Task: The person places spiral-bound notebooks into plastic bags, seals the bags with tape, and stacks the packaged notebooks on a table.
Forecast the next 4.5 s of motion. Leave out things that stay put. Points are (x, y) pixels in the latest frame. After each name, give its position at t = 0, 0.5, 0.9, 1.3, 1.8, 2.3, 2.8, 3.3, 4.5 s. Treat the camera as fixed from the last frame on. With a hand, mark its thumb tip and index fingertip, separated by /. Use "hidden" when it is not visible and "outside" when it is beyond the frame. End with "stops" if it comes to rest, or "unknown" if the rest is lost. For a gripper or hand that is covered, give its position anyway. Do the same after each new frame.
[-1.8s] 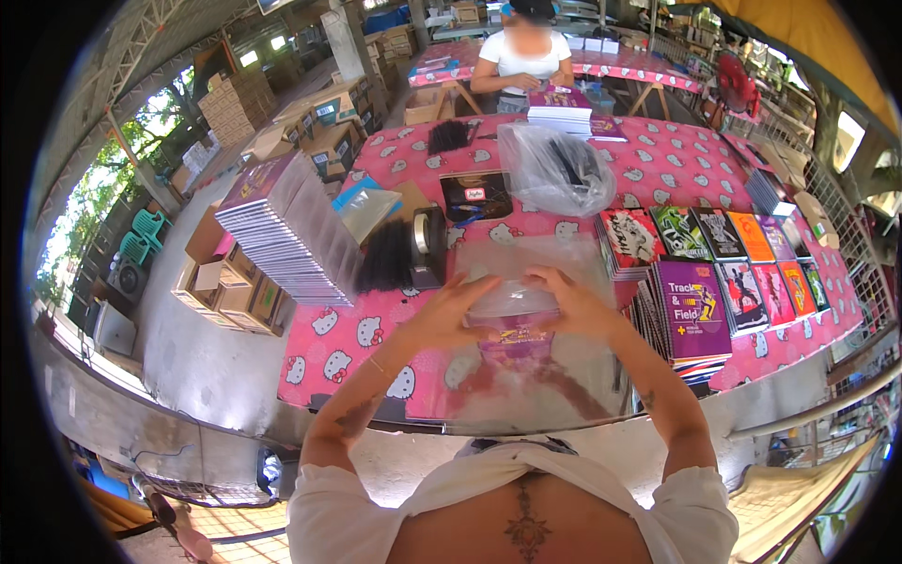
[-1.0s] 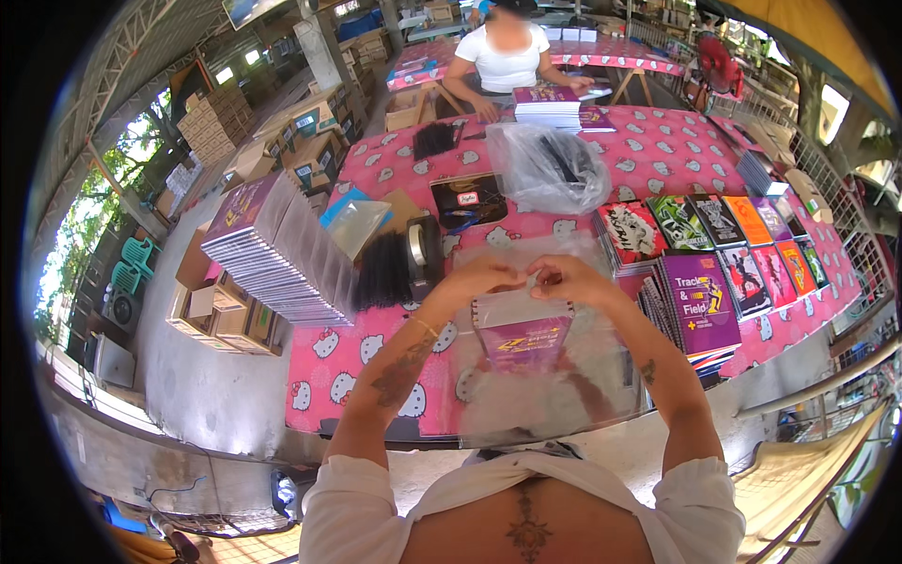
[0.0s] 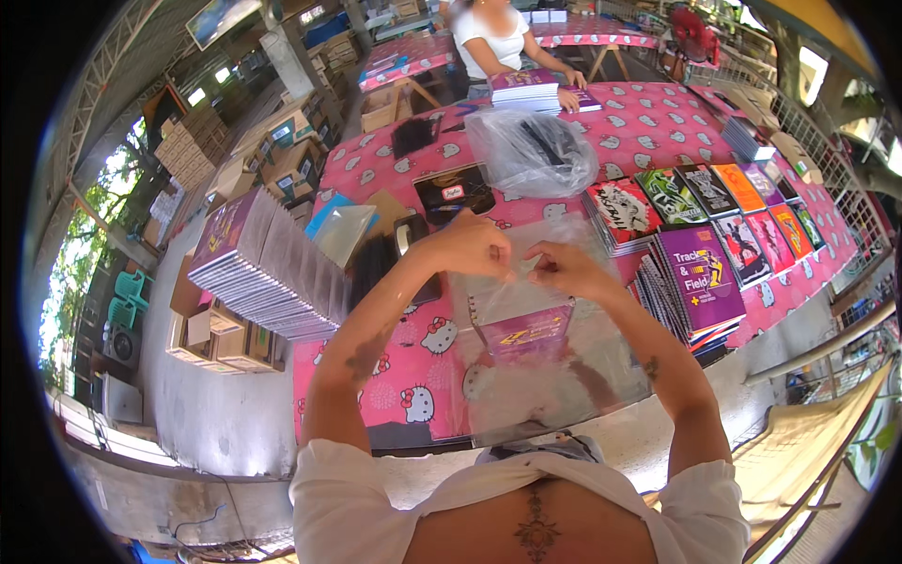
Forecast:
plastic-wrapped bundle of purple notebooks: (521, 321) (523, 324) (262, 228) (215, 222) (207, 227) stops
stack of spiral notebooks with purple front and black back: (700, 278) (700, 278) (700, 278) (694, 270) (688, 270) (684, 275) (447, 311) (367, 372) (362, 378)
left hand: (500, 263)/(490, 257) (467, 316)/(468, 295) (229, 261)/(207, 259) (183, 242)/(188, 283) (606, 321)/(606, 271) (643, 316)/(670, 280) (440, 356)/(397, 320) (372, 405)/(349, 380) (363, 408)/(335, 378)
right hand: (531, 279)/(527, 261) (551, 314)/(557, 259) (654, 234)/(673, 176) (707, 255)/(710, 265) (697, 255)/(701, 266) (700, 249)/(687, 250) (528, 286)/(480, 267) (387, 387)/(382, 327) (379, 384)/(372, 333)

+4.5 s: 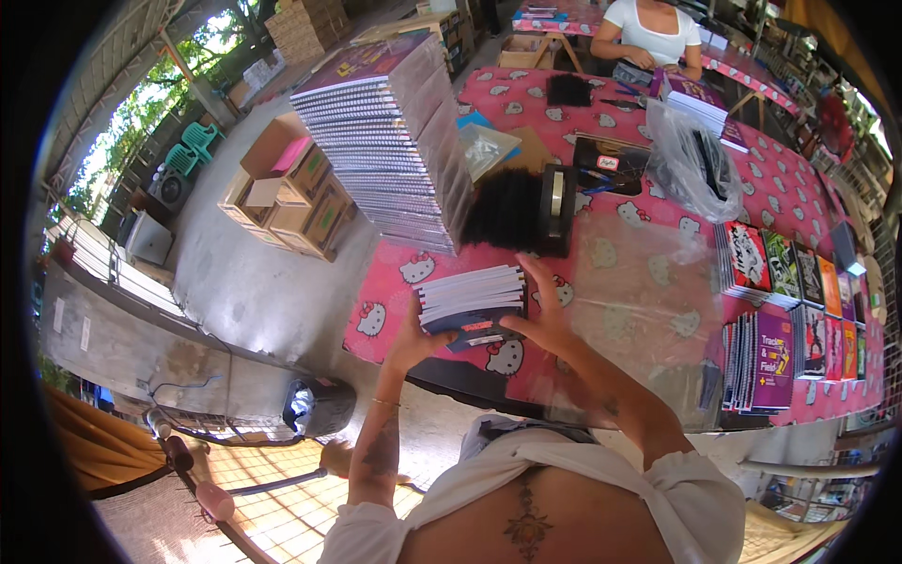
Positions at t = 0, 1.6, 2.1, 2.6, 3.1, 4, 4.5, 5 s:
stack of spiral notebooks with purple front and black back: (474, 305) (488, 301) (507, 309) (644, 318) (654, 313) stops
clear plastic wrapping sheet: (641, 310) (641, 310) (641, 310) (641, 310) (641, 310) (647, 322) (656, 300) (656, 299)
left hand: (452, 335)/(433, 291) (500, 332)/(473, 252) (493, 339)/(476, 293) (633, 299)/(620, 298) (588, 368)/(575, 348) (567, 381)/(576, 379) (587, 316)/(577, 317) (647, 242)/(641, 239)
right hand: (499, 320)/(517, 264) (495, 336)/(507, 285) (512, 336)/(532, 272) (684, 331)/(674, 338) (670, 391)/(671, 389) (657, 411)/(661, 399) (676, 384)/(682, 360) (617, 365)/(641, 331)

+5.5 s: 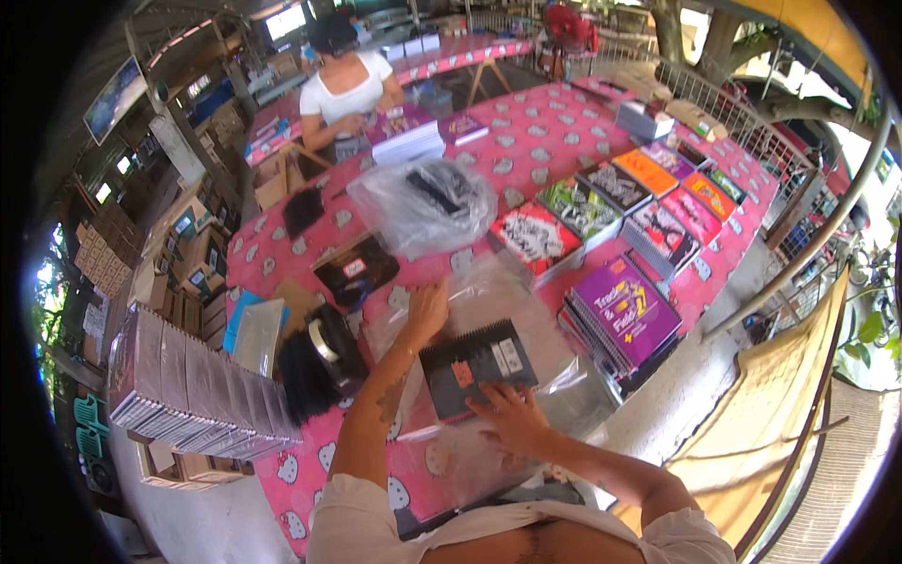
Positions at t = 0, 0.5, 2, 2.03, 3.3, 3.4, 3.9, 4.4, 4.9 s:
clear plastic wrapping sheet: (476, 350) (470, 348) (475, 358) (474, 358) (474, 362) (473, 361) (473, 366) stops
left hand: (445, 296)/(442, 289) (441, 313)/(443, 303) (484, 384)/(477, 365) (484, 384)/(477, 365) (491, 398)/(477, 370) (488, 403)/(466, 377) (340, 376)/(341, 375) (347, 405)/(344, 405) (475, 374)/(462, 391)
right hand: (485, 434)/(472, 401) (485, 429)/(467, 400) (503, 428)/(494, 392) (501, 428)/(494, 392) (505, 402)/(494, 378) (505, 404)/(495, 378) (507, 404)/(497, 382) (505, 408)/(495, 382) (501, 409)/(492, 383)

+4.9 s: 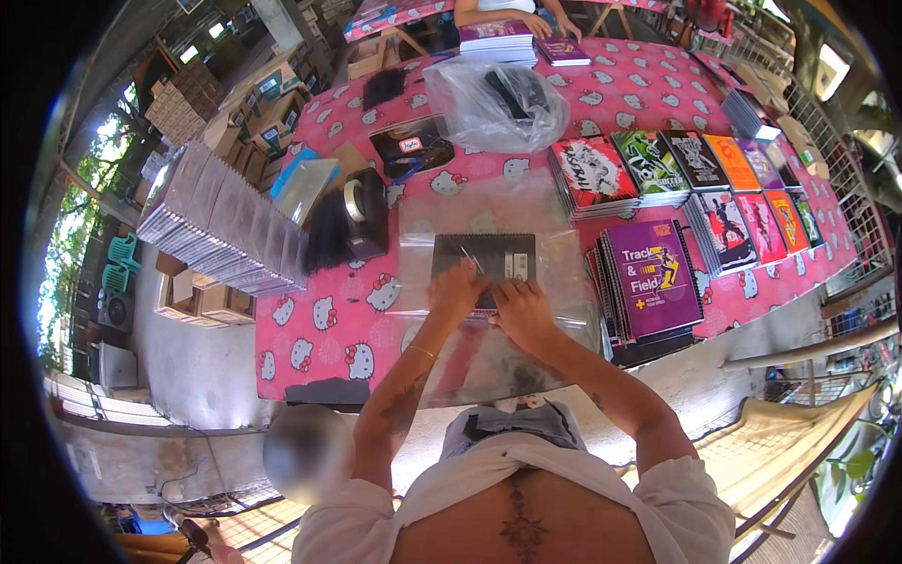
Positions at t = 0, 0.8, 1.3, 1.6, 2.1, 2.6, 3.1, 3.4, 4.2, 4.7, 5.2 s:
stack of spiral notebooks with purple front and black back: (485, 271) (462, 261) (437, 272) (431, 274) (429, 275) (455, 275) (458, 272) (466, 264) (460, 274) (472, 269) (467, 270)
clear plastic wrapping sheet: (488, 274) (459, 244) (435, 256) (427, 259) (422, 259) (455, 263) (457, 250) (463, 240) (459, 255) stops
left hand: (486, 277)/(469, 289) (410, 272)/(412, 255) (364, 232)/(366, 230) (364, 252)/(366, 249) (378, 225)/(384, 208) (453, 224)/(460, 221) (446, 216)/(446, 213) (423, 194)/(418, 167) (438, 270)/(435, 230) (444, 233)/(433, 206) (365, 219)/(359, 219)
right hand: (495, 320)/(498, 291) (515, 201)/(513, 218) (460, 276)/(462, 252) (403, 267)/(403, 225) (408, 270)/(402, 232) (487, 293)/(466, 254) (464, 181)/(469, 169) (429, 188)/(451, 185) (480, 260)/(468, 225) (478, 232)/(472, 206) (464, 225)/(464, 211)

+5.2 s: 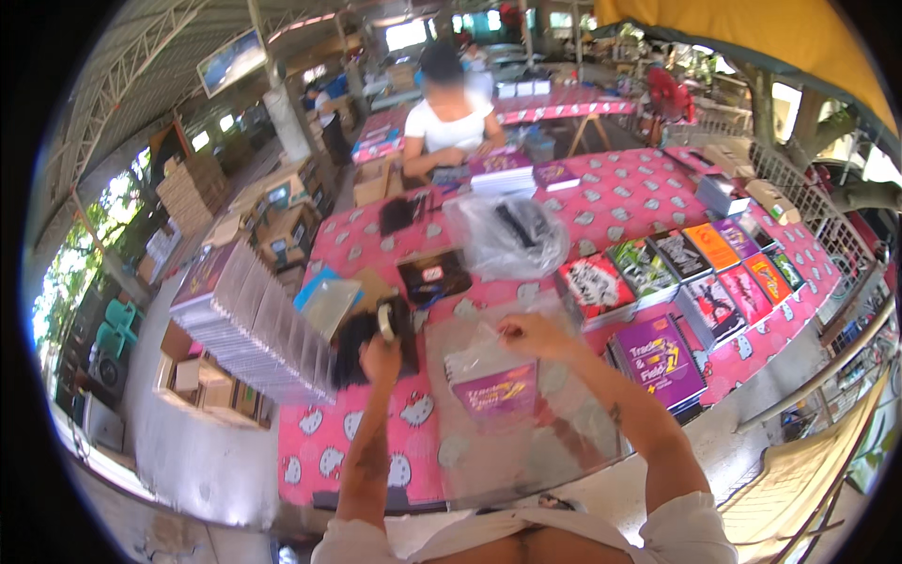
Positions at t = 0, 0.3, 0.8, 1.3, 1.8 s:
strip of clear tape: hidden (386, 348) (460, 337) hidden hidden
left hand: (389, 344)/(381, 344) (387, 356)/(387, 355) (447, 337)/(439, 331) (478, 338)/(484, 340) (523, 372)/(496, 336)
right hand: (488, 346)/(485, 334) (497, 344)/(496, 334) (498, 345)/(496, 335) (499, 347)/(499, 326) (475, 441)/(455, 429)

